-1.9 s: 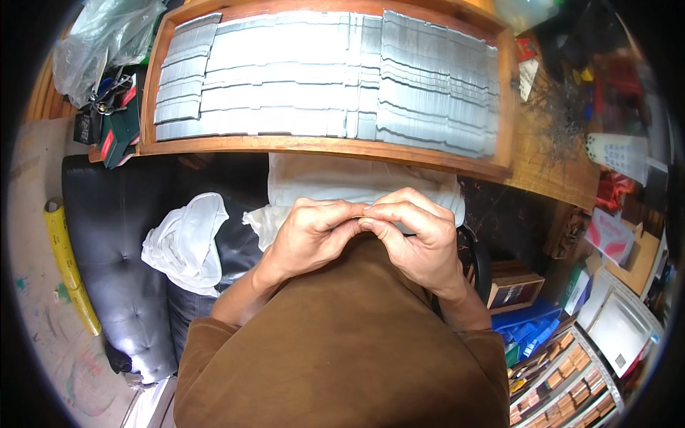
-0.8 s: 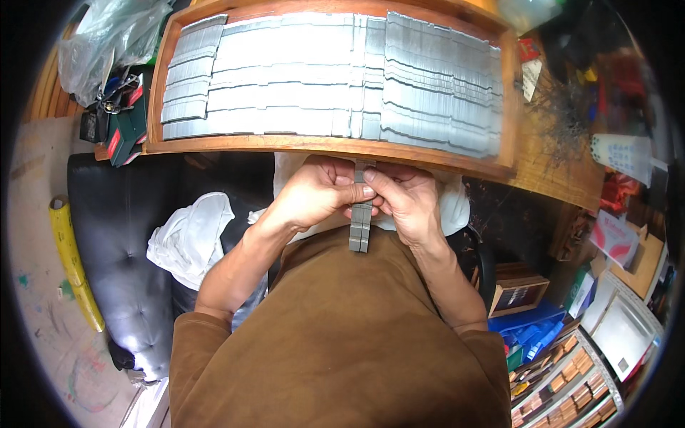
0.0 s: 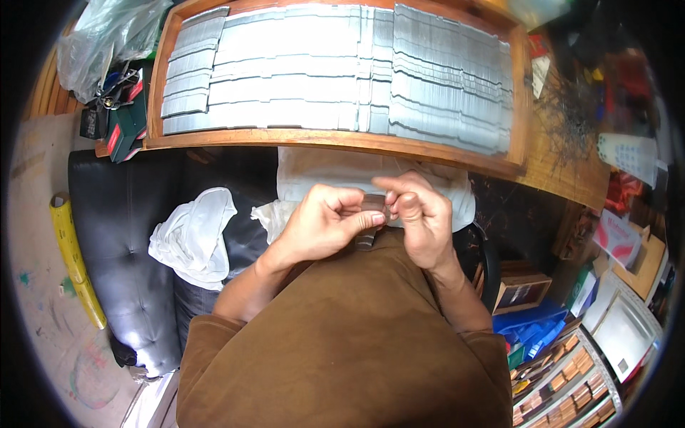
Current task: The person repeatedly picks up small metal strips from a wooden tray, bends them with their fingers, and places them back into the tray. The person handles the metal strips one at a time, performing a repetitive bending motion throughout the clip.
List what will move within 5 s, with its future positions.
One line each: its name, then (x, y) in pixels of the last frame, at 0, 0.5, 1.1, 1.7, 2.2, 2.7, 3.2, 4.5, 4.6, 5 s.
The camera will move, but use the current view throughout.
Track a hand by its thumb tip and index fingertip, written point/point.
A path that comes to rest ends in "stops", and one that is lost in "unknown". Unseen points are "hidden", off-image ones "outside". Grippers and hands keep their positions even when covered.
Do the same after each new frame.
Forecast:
bundle of thin metal strips: (371, 214) (382, 212) (379, 191) (368, 211) (369, 209) (371, 209) (369, 209) (399, 221) (391, 218) (512, 238)
left hand: (380, 218)/(382, 216) (399, 189)/(397, 194) (385, 194)/(384, 193) (371, 216)/(378, 203) (368, 213)/(378, 202) (369, 214)/(378, 202) (369, 213)/(378, 202) (394, 224)/(402, 211) (399, 228)/(407, 212) (481, 235)/(518, 229)
right hand: (382, 200)/(380, 190) (365, 274)/(368, 259) (391, 244)/(402, 224) (373, 213)/(375, 202) (374, 213)/(380, 205) (376, 213)/(382, 206) (378, 211)/(382, 206) (418, 223)/(422, 217) (406, 225)/(410, 218) (508, 245)/(529, 232)

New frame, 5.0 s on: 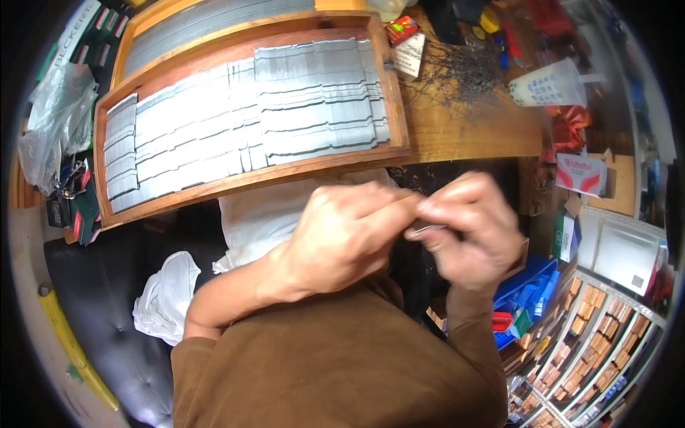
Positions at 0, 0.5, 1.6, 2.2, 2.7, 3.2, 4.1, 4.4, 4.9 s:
bundle of thin metal strips: (412, 217) hidden (286, 232) (286, 241) (285, 241) (287, 239) (288, 239) (287, 240) (292, 234)
left hand: (387, 224)/(418, 206) (460, 177)/(466, 169) (294, 235)/(298, 226) (293, 245)/(296, 234) (291, 245)/(295, 231) (296, 246)/(295, 232) (297, 244)/(296, 232) (296, 244)/(295, 232) (290, 238)/(296, 228)
right hand: (409, 225)/(418, 205) (476, 168)/(488, 167) (287, 235)/(284, 224) (286, 246)/(283, 233) (287, 246)/(282, 233) (289, 242)/(293, 234) (292, 239)/(298, 234) (292, 238)/(296, 232) (436, 178)/(439, 177)

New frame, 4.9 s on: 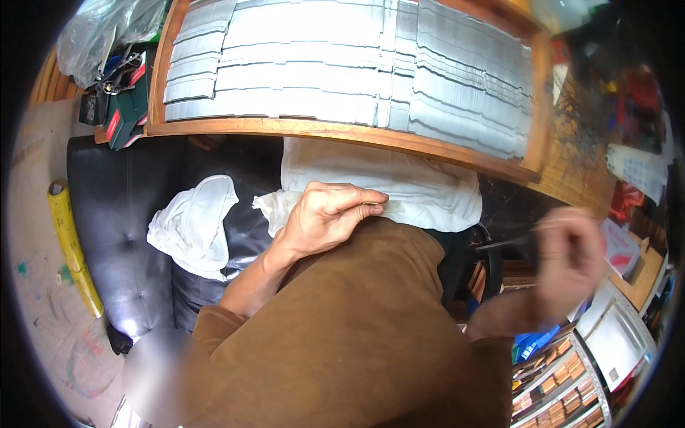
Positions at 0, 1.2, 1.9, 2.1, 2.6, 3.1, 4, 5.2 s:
bundle of thin metal strips: (374, 203) (393, 212) (387, 207) (388, 208) (366, 210) (365, 211) (373, 211) (376, 207)
left hand: (370, 206)/(381, 198) (408, 191)/(401, 197) (405, 187)/(402, 190) (404, 189)/(401, 191) (366, 214)/(379, 203) (369, 215)/(379, 206) (376, 219)/(382, 211) (377, 211)/(382, 201)
right hand: (547, 213)/(550, 213) (390, 274)/(394, 261) (367, 266)/(372, 254) (372, 274)/(380, 262) (368, 213)/(370, 197) (367, 215)/(370, 204) (373, 217)/(374, 203) (369, 213)/(372, 196)

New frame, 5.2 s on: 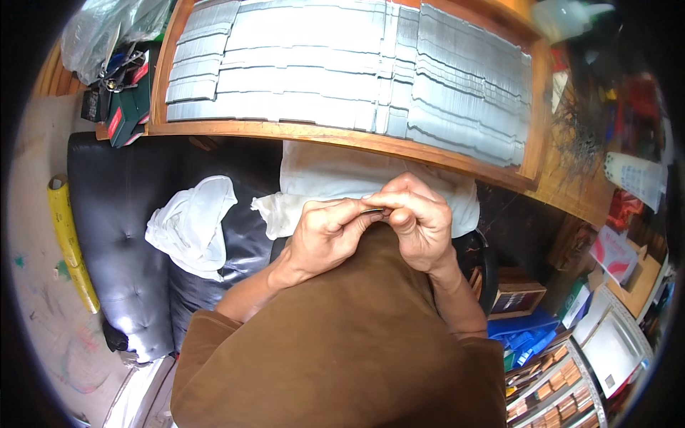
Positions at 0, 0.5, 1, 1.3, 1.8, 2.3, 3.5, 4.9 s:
left hand: (374, 216)/(380, 206) (368, 219)/(379, 204) (370, 219)/(379, 206) (369, 219)/(380, 205) (369, 217)/(379, 204) (370, 211)/(378, 198) (397, 187)/(400, 192) (376, 220)/(380, 212)
right hand: (367, 218)/(370, 201) (370, 217)/(370, 207) (370, 219)/(372, 210) (372, 218)/(377, 211) (374, 215)/(376, 206) (584, 227)/(584, 227) (392, 172)/(384, 170) (369, 220)/(369, 204)

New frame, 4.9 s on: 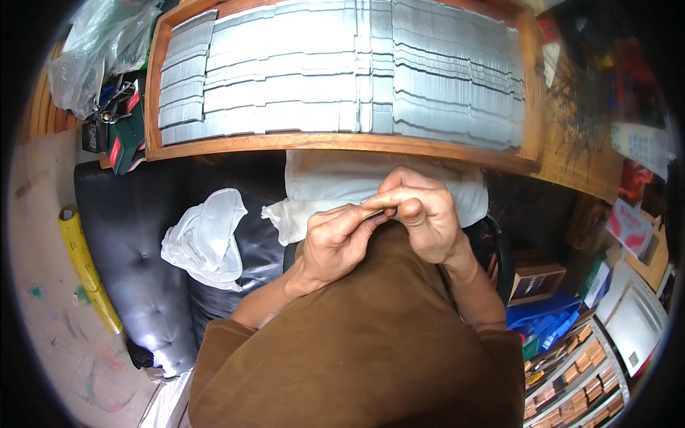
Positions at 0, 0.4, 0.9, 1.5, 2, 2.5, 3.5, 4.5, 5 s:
bundle of thin metal strips: (375, 214) (368, 217) (369, 217) (370, 216) (373, 215) (375, 213) (376, 216) (379, 202) (386, 202)
left hand: (380, 218)/(383, 210) (372, 215)/(379, 208) (374, 218)/(382, 205) (378, 217)/(380, 204) (380, 219)/(382, 206) (382, 218)/(385, 204) (386, 221)/(387, 217) (378, 182)/(382, 169) (395, 188)/(395, 185)
right hand: (371, 220)/(369, 204) (373, 221)/(367, 208) (374, 221)/(372, 208) (379, 216)/(385, 211) (382, 214)/(389, 210) (387, 211)/(393, 207) (382, 200)/(384, 194) (390, 261)/(387, 246) (377, 267)/(375, 252)

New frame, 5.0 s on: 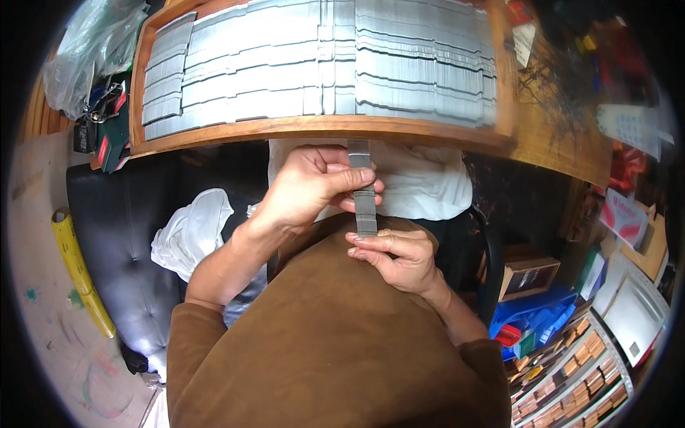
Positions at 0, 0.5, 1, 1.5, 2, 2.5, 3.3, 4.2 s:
bundle of thin metal strips: (363, 192) (357, 195) (351, 201) (341, 196) (345, 200) stops
left hand: (370, 176)/(372, 173) (367, 169)/(369, 172) (360, 196)/(365, 195) (348, 198)/(355, 190) (353, 202)/(357, 197) (350, 204)/(354, 197) (349, 205)/(359, 192) (352, 205)/(360, 192)
right hand: (357, 258)/(354, 242) (375, 223)/(379, 207) (350, 181)/(349, 173) (342, 197)/(344, 186) (346, 203)/(344, 191) (344, 203)/(343, 189) (346, 205)/(352, 196) (351, 201)/(357, 195)

